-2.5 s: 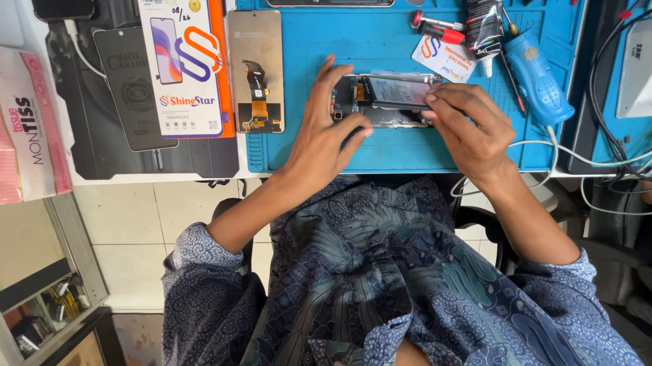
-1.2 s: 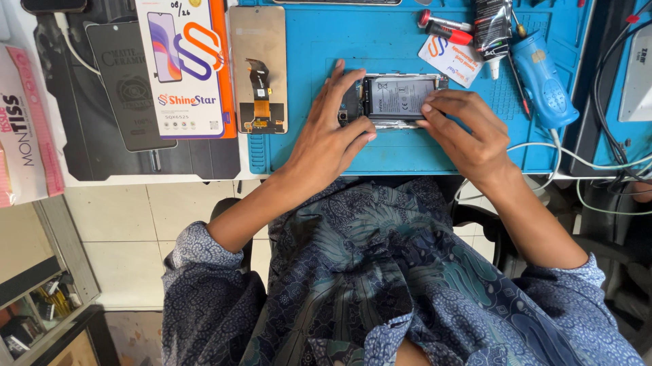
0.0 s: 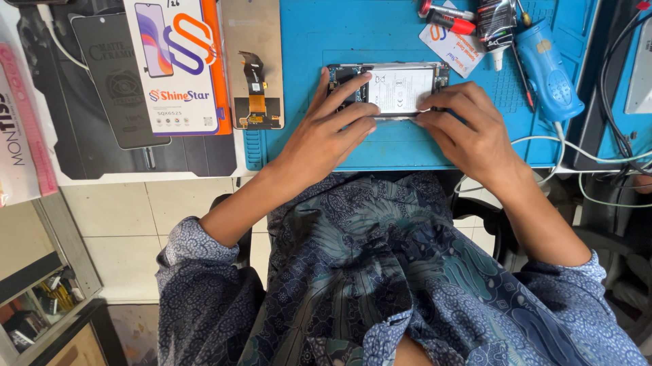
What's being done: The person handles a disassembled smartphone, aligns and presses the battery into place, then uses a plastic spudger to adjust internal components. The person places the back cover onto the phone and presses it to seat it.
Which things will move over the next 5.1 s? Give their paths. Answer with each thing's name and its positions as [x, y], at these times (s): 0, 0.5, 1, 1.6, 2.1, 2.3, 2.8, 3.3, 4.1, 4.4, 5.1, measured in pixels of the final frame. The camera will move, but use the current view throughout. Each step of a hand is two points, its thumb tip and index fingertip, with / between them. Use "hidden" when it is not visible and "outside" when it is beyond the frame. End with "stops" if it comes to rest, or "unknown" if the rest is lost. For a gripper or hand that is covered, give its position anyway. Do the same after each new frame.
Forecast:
disassembled smartphone: [387, 90] [389, 91] [389, 88] [398, 49] [420, 42] [419, 48] [412, 51] [385, 29] [412, 9] [416, 9] [402, 35]
white Infinix phone battery: [401, 88] [403, 89] [401, 89] [407, 74] [415, 72] [414, 76] [406, 79] [386, 53] [410, 32] [413, 34] [399, 60]
left hand: [368, 132]/[370, 126] [374, 129]/[376, 115] [369, 122]/[369, 39] [377, 111]/outside [390, 68]/[383, 44] [383, 64]/[386, 49] [383, 46]/[389, 41] [351, 16]/[364, 13] [385, 68]/[381, 47] [386, 69]/[383, 53] [374, 32]/[371, 1]
right hand: [422, 126]/[422, 116] [426, 131]/[423, 122] [430, 89]/[454, 48] [412, 58]/[423, 37] [433, 56]/[447, 31] [449, 56]/[447, 41] [446, 51]/[441, 43] [410, 81]/[427, 39] [435, 65]/[450, 40] [436, 68]/[447, 43] [424, 87]/[439, 60]

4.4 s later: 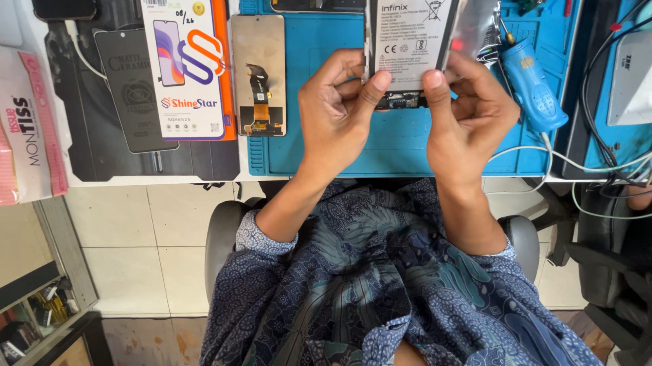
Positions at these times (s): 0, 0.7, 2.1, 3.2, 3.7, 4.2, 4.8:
disassembled smartphone: [412, 22] [399, 44] [418, 70] [423, 63] [421, 61] [398, 54] [403, 60]
white Infinix phone battery: [410, 44] [397, 66] [411, 94] [423, 86] [420, 83] [397, 77] [401, 82]
left hand: [385, 75]/[383, 61] [375, 40]/[372, 13] [393, 73]/[392, 37] [393, 120]/[378, 35] [407, 96]/[392, 40] [378, 56]/[372, 42] [390, 58]/[378, 48]
right hand: [431, 74]/[440, 53] [420, 91]/[433, 67] [463, 62]/[473, 23] [470, 40]/[483, 2] [465, 45]/[476, 9] [489, 39]/[456, 40] [419, 58]/[426, 52]

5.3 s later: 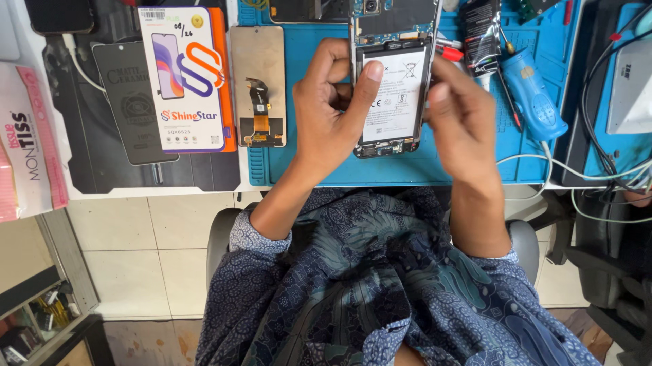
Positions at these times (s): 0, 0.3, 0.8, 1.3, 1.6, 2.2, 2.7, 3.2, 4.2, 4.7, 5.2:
disassembled smartphone: [391, 71] [385, 64] [373, 58] [375, 62] [395, 83] [423, 69] [419, 73] [410, 71] [405, 62] [419, 66] [420, 67]
white Infinix phone battery: [390, 95] [388, 87] [376, 82] [376, 85] [392, 107] [420, 93] [415, 97] [411, 91] [405, 85] [416, 91] [416, 91]
left hand: [377, 68]/[368, 59] [370, 63]/[361, 61] [357, 60]/[347, 51] [356, 60]/[347, 45] [380, 84]/[371, 60] [377, 129]/[376, 54] [398, 124]/[385, 72] [386, 95]/[386, 64] [379, 93]/[377, 32] [387, 92]/[391, 31] [394, 88]/[396, 31]
right hand: [403, 106]/[423, 48] [392, 105]/[431, 41] [387, 114]/[432, 44] [389, 116]/[429, 49] [428, 83]/[431, 70] [455, 59]/[454, 65] [429, 73]/[451, 72] [454, 63]/[435, 48] outside outside outside

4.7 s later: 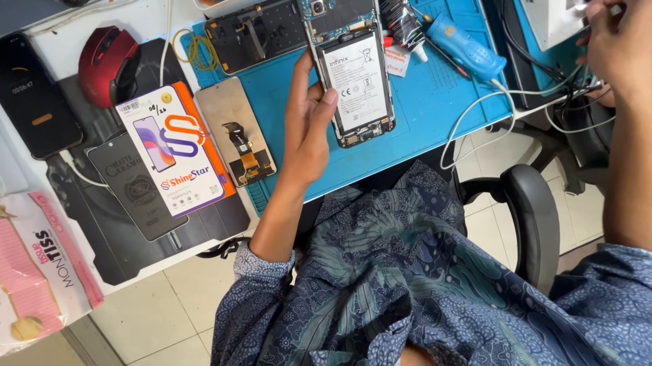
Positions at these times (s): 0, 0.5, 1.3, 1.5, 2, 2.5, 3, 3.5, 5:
disassembled smartphone: [350, 63] [352, 64] [358, 63] [359, 61] [361, 61] [375, 56] [383, 59] [383, 62] [377, 51]
white Infinix phone battery: [357, 83] [357, 84] [363, 83] [362, 82] [364, 82] [380, 76] [386, 78] [386, 80] [384, 67]
small piece of clear tape: hidden hidden hidden hidden hidden hidden [477, 63] [396, 64] [381, 82]
left hand: [333, 93]/[318, 45] [338, 88]/[322, 44] [338, 100]/[330, 42] [337, 99]/[330, 43] [342, 98]/[331, 43] [337, 112]/[336, 43] [367, 108]/[342, 43] [373, 109]/[343, 40] [378, 97]/[341, 32]
right hand: [596, 7]/[593, 7] [593, 15]/[577, 27] [608, 32]/[600, 36] [615, 14]/[603, 53] [599, 36]/[599, 61] [585, 53]/[596, 62] [496, 80]/[498, 77] [414, 74]/[410, 66] [388, 79]/[385, 69]

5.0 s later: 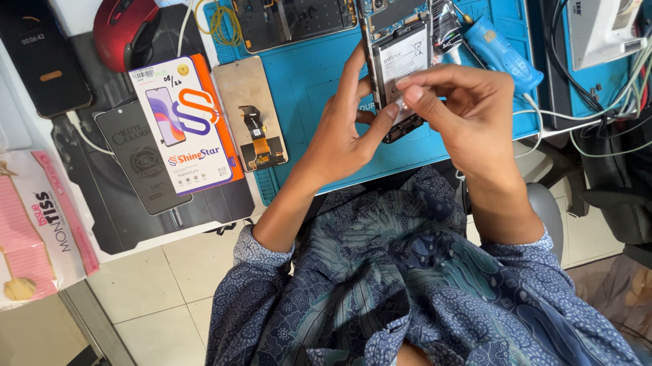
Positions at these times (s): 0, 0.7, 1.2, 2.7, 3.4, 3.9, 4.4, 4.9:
disassembled smartphone: [399, 59] [397, 55] [397, 55] [388, 59] stops
white Infinix phone battery: [404, 77] [404, 72] [404, 72] [395, 76] stops
small piece of clear tape: [399, 94] [393, 94] [396, 96] [399, 91] [413, 86] [400, 68] [388, 87] [388, 91]
left hand: [395, 107]/[364, 35] [397, 105]/[390, 63] [395, 108]/[393, 53] [389, 103]/[384, 50] [386, 100]/[374, 43] [382, 104]/[353, 34] [384, 100]/[350, 45] [382, 101]/[376, 53]
right hand: [408, 92]/[405, 80] [407, 92]/[401, 84] [409, 96]/[401, 87] [409, 95]/[405, 77] [417, 87]/[418, 66] [397, 70]/[401, 48] [397, 88]/[392, 71] [395, 93]/[393, 82]

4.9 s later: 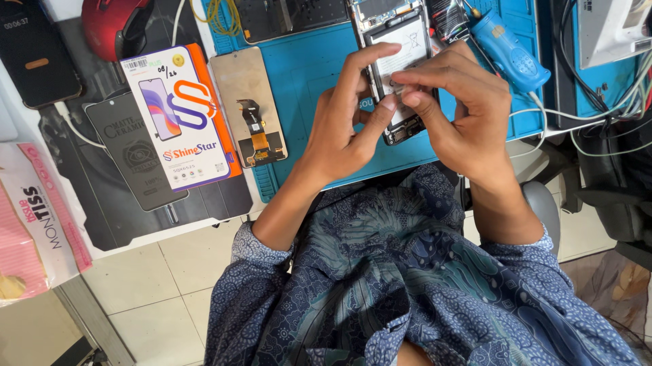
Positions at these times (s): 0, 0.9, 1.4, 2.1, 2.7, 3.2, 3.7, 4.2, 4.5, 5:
disassembled smartphone: [396, 55] [391, 55] [386, 55] [382, 52] [370, 57] [371, 58] [368, 60] stops
white Infinix phone battery: [402, 72] [398, 72] [393, 72] [388, 70] [383, 74] [383, 75] [380, 77] stops
left hand: [390, 100]/[386, 50] [381, 91]/[381, 47] [379, 82]/[379, 50] [374, 83]/[327, 30] [363, 86]/[346, 49] [373, 81]/[348, 52] [364, 73]/[348, 56] [360, 71]/[344, 58] [358, 70]/[343, 60] [359, 71]/[344, 64]
right hand: [404, 93]/[403, 81] [405, 94]/[423, 60] [406, 89]/[416, 66] [395, 87]/[403, 86] [383, 78]/[393, 84] [384, 85]/[393, 88] [381, 90]/[388, 91] [388, 105]/[395, 73] [385, 100]/[406, 80] [385, 102]/[410, 85]

